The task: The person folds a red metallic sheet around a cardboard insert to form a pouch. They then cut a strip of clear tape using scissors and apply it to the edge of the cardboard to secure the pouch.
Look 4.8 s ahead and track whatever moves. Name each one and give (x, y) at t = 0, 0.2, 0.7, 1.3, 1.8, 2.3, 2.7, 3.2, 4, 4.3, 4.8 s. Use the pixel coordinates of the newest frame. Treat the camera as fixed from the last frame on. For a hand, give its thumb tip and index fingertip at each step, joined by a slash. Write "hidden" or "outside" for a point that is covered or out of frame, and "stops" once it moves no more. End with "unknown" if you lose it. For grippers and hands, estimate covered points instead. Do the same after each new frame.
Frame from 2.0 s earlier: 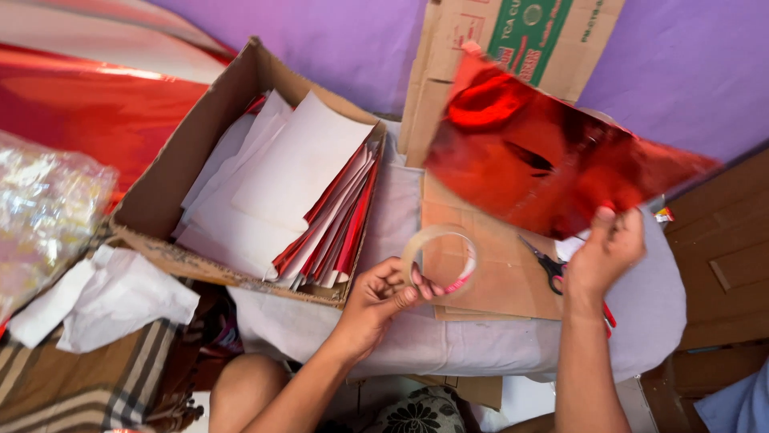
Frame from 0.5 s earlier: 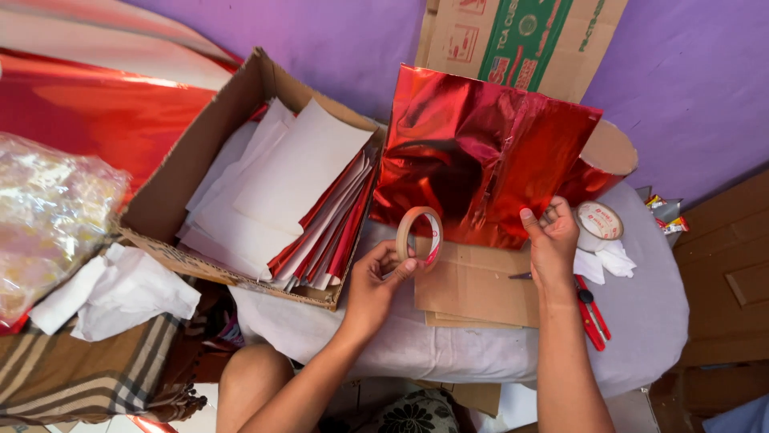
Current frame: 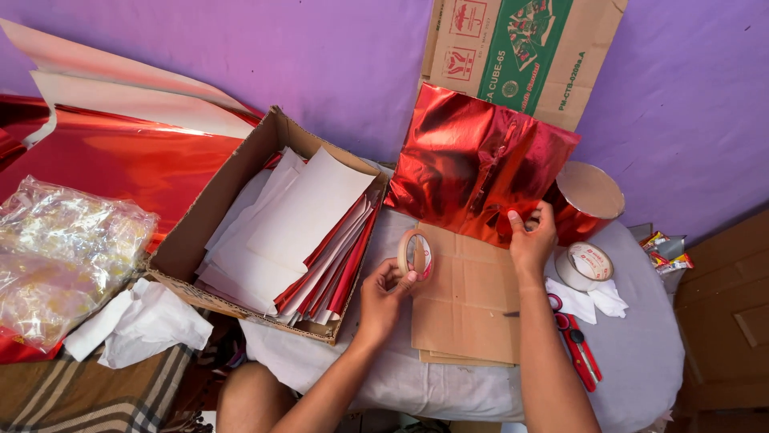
red metallic foil pouch: (478, 165) (463, 172) (450, 182) stops
narrow roll of clear tape: (416, 256) (418, 260) (420, 273) (434, 324) (441, 333) (436, 325) (446, 352) (440, 326) (432, 328) (432, 335) (430, 336)
left hand: (417, 272)/(415, 267) (416, 273)/(416, 269) (416, 286)/(418, 283) (436, 326)/(442, 318) (446, 340)/(446, 327) (437, 323)/(435, 313) (444, 357)/(447, 343) (439, 353)/(446, 343) (447, 358)/(446, 344) (449, 360)/(441, 351) (452, 364)/(446, 348)
right hand: (513, 212)/(529, 207) (501, 216)/(532, 196) (438, 318)/(446, 281) (437, 364)/(444, 344) (445, 373)/(468, 343) (439, 363)/(459, 334) (465, 373)/(469, 354) (462, 357)/(473, 340) (468, 354)/(467, 358) (471, 354)/(473, 355) (466, 357)/(467, 351)

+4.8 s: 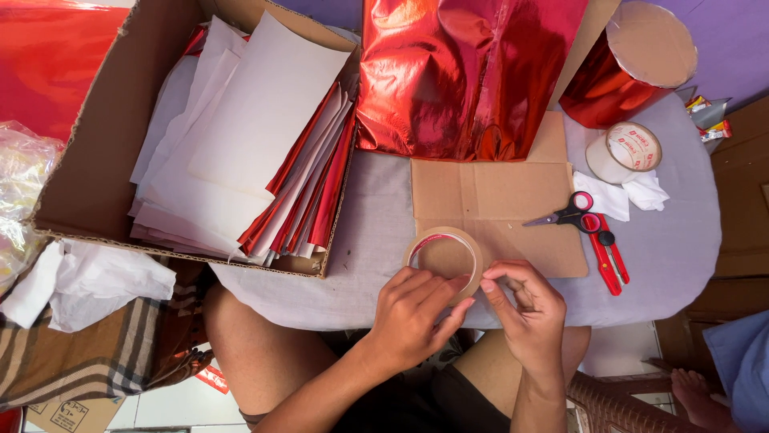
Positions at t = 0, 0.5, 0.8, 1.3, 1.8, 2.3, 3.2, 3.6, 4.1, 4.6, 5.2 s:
narrow roll of clear tape: (443, 265) (440, 299) (426, 374) (434, 396) (433, 391) (437, 390) (433, 389) (433, 389) (430, 388) (433, 394) (460, 392)
black and pink scissors: (567, 215) (567, 215) (567, 215) (567, 215) (567, 215) (568, 215) (501, 334) (504, 354) (489, 352) (502, 361) (509, 331)
left hand: (473, 299)/(465, 281) (470, 323)/(467, 277) (456, 356)/(441, 347) (449, 357)/(458, 370) (450, 344)/(455, 367) (448, 340)/(458, 367) (444, 340)/(457, 365) (444, 341)/(456, 369) (443, 341)/(454, 371) (447, 352)/(454, 380) (481, 365)/(470, 365)
right hand: (486, 283)/(488, 277) (478, 294)/(476, 294) (463, 314)/(466, 320) (451, 311)/(450, 315) (446, 305)/(451, 301) (590, 242)/(581, 201) (505, 367)/(500, 332) (511, 377)/(520, 374) (492, 378)/(501, 379) (489, 382)/(495, 364) (488, 332)/(499, 332)

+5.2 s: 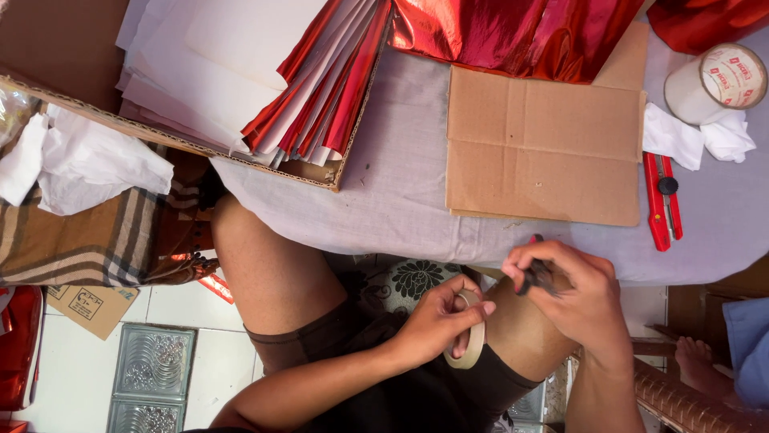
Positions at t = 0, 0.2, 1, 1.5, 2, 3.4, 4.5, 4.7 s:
narrow roll of clear tape: (465, 331) (468, 317) (470, 330) (466, 329) (463, 328) (493, 329) (482, 328) (482, 326)
black and pink scissors: (532, 274) (509, 258) (554, 269) (542, 298) (530, 295) (555, 271) (563, 301) (555, 299)
left hand: (492, 306)/(480, 305) (494, 297)/(489, 292) (484, 285)/(496, 300) (480, 284)/(496, 307) (481, 282)/(493, 309) (518, 313)/(519, 296) (503, 292)/(511, 309) (504, 292)/(512, 309)
right hand: (508, 273)/(522, 274) (521, 253)/(505, 252) (530, 283)/(538, 258) (535, 324)/(581, 307) (527, 322)/(560, 319) (548, 263)/(539, 262) (558, 329)/(581, 327) (550, 325)/(572, 327)

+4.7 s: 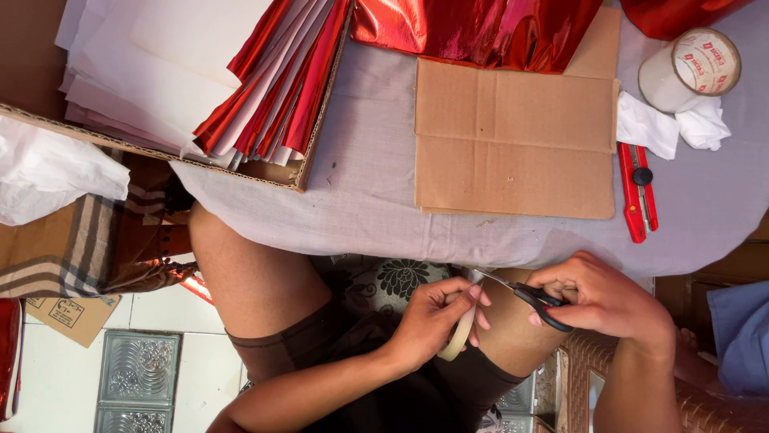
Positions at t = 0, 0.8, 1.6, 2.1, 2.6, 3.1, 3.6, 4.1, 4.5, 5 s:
narrow roll of clear tape: (458, 325) (442, 331) (384, 315) (386, 315) (380, 323) (382, 324) (372, 321) (436, 341) (480, 325) (481, 321)
black and pink scissors: (530, 296) (526, 316) (413, 240) (399, 239) (454, 261) (453, 292) (457, 304) (495, 301) (559, 268) (522, 248)
left hand: (479, 289)/(489, 307) (465, 300)/(472, 315) (410, 290)/(410, 282) (405, 281)/(410, 283) (404, 286)/(412, 297) (401, 284)/(412, 299) (392, 286)/(401, 300) (470, 325)/(471, 321) (511, 313)/(504, 295) (503, 293)/(503, 291)
right hand: (527, 322)/(548, 322) (506, 335)/(506, 309) (439, 238)/(408, 229) (429, 229)/(402, 223) (444, 274)/(450, 248) (466, 317)/(475, 314) (456, 331)/(490, 317) (471, 309)/(481, 295) (526, 266)/(544, 260) (540, 249)/(528, 230)

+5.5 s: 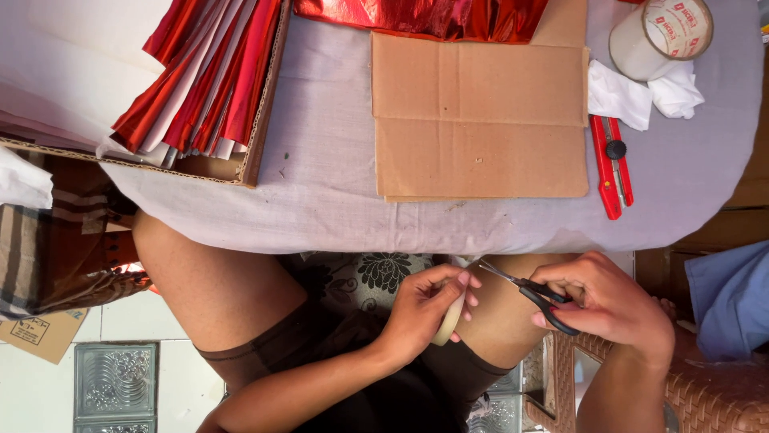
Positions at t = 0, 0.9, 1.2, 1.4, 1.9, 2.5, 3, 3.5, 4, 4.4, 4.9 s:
narrow roll of clear tape: (449, 313) (454, 324) (448, 310) (442, 309) (441, 298) (438, 302) (439, 295) (436, 297) (447, 316) (429, 303) (406, 309)
black and pink scissors: (532, 291) (542, 226) (535, 166) stops
left hand: (467, 275)/(479, 287) (481, 318)/(489, 303) (470, 326)/(483, 292) (462, 328)/(474, 282) (470, 330)/(483, 278) (467, 335)/(481, 282) (469, 332)/(477, 298) (463, 333)/(472, 305) (474, 366)/(488, 334) (443, 351)/(459, 339) (420, 352)/(430, 342)
right hand: (530, 324)/(558, 314) (558, 245)/(539, 190) (558, 197)/(551, 170) (510, 255)/(506, 238) (497, 298)/(505, 289) (482, 298)/(482, 294) (494, 299)/(492, 301) (473, 298)/(486, 295) (493, 333)/(485, 294) (485, 279)/(474, 263) (458, 251)/(429, 245)

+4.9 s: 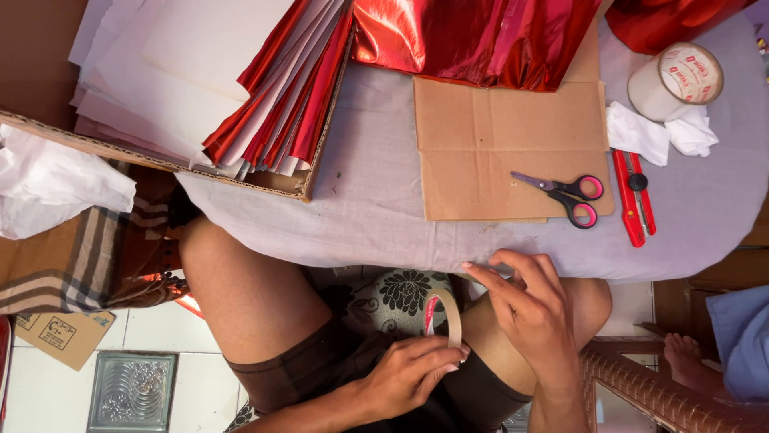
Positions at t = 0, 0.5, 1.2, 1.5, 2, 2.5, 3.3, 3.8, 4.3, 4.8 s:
red metallic foil pouch: (471, 36) (471, 36) (471, 36) (471, 36) (471, 36) (471, 36) (471, 36) (471, 36) (471, 36) outside
narrow roll of clear tape: (442, 322) (473, 320) (565, 284) (721, 155) (702, 127) (698, 133) stops
left hand: (453, 366)/(463, 356) (483, 374)/(482, 338) (491, 338)/(470, 305) (478, 328)/(469, 298) (469, 313)/(464, 288) (475, 315)/(477, 295) (428, 221)/(443, 198) (422, 220)/(440, 207) (418, 207)/(441, 208) (427, 197)/(432, 209)
right hand: (492, 270)/(466, 262) (487, 366)/(486, 338) (563, 318)/(566, 301) (685, 187)/(709, 179) (659, 145)/(675, 140) (692, 172)/(698, 157) (519, 261)/(513, 250) (545, 291)/(544, 286) (528, 105)/(595, 49) (556, 89)/(656, 75)

